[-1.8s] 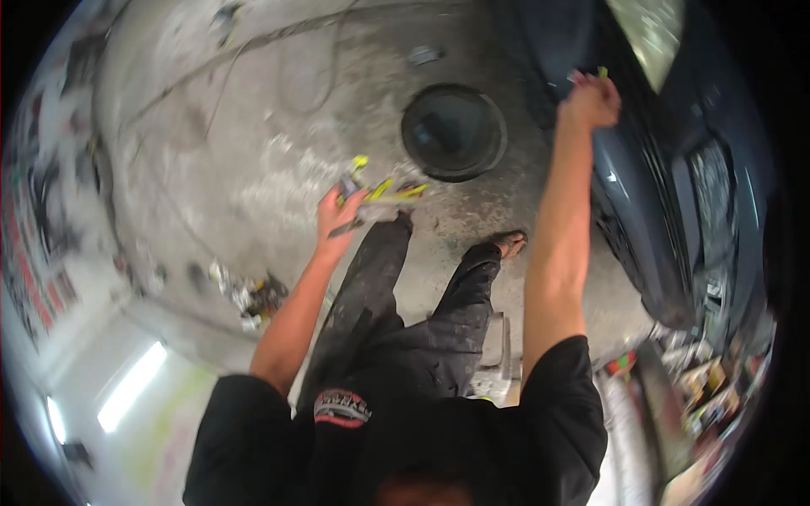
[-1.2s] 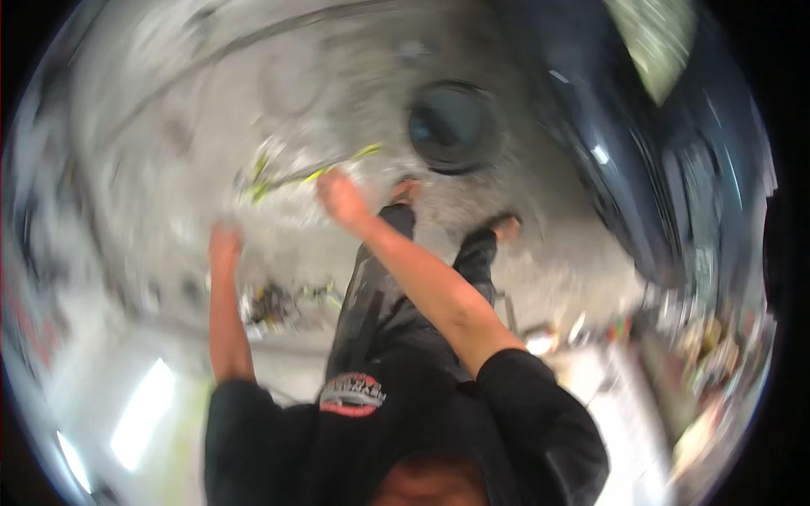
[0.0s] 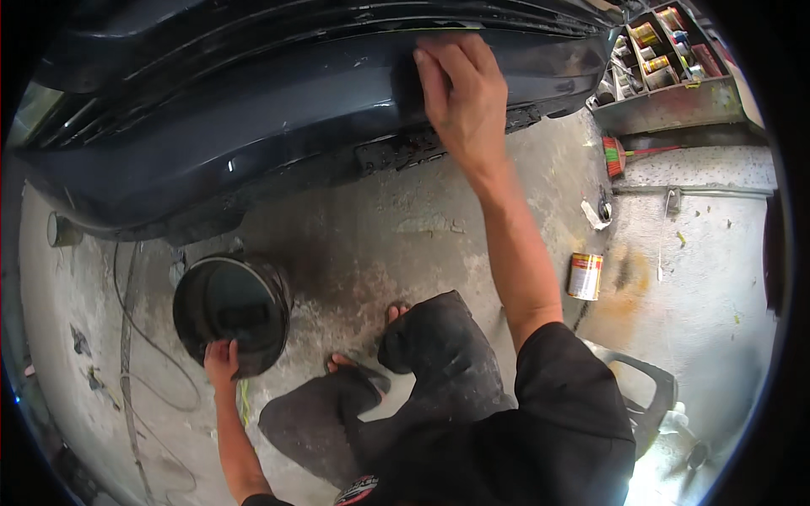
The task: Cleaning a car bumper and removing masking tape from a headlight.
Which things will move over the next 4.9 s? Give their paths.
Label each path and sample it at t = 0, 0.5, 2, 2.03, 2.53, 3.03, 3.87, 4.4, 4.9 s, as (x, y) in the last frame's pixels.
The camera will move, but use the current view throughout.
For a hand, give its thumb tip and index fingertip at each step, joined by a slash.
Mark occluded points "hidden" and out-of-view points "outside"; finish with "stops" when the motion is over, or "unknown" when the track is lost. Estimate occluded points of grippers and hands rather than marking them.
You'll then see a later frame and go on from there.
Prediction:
thin strip of masking tape: hidden hidden hidden hidden hidden hidden hidden (390, 15) (455, 32)
left hand: (233, 342)/(228, 345) (222, 341)/(220, 344) (215, 341)/(215, 345) stops
right hand: (422, 55)/(425, 49) (381, 51)/(384, 41) (390, 24)/(415, 24) (390, 25)/(415, 25) (383, 25)/(401, 24) (385, 32)/(409, 30) (400, 36)/(404, 29) (393, 35)/(388, 29) (472, 40)/(463, 30)

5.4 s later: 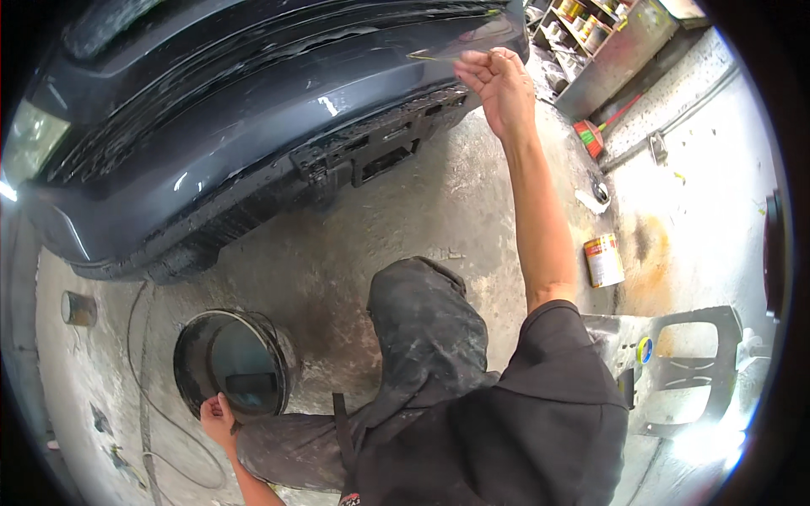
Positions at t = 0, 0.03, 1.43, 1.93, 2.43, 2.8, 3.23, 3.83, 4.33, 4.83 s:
left hand: (218, 394)/(219, 403) (218, 394)/(219, 403) (219, 398)/(218, 408) (223, 399)/(222, 408) (226, 400)/(224, 408) (160, 312)/(156, 320) (208, 132)/(195, 140) (195, 137)/(186, 147) stops
right hand: (496, 51)/(488, 52) (499, 53)/(491, 55) (462, 35)/(469, 37) (444, 20)/(455, 21) (449, 19)/(456, 18) (453, 22)/(453, 20) (452, 21)/(461, 16) (452, 20)/(462, 19) (455, 17)/(459, 17) (460, 23)/(457, 18)

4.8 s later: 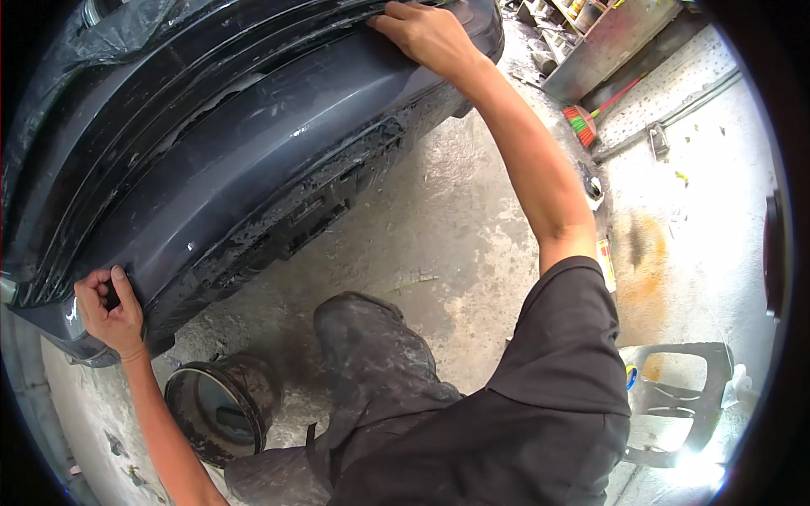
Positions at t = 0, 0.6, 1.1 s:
right hand: (389, 29)/(386, 21) (397, 30)/(393, 17) (403, 21)/(411, 21)

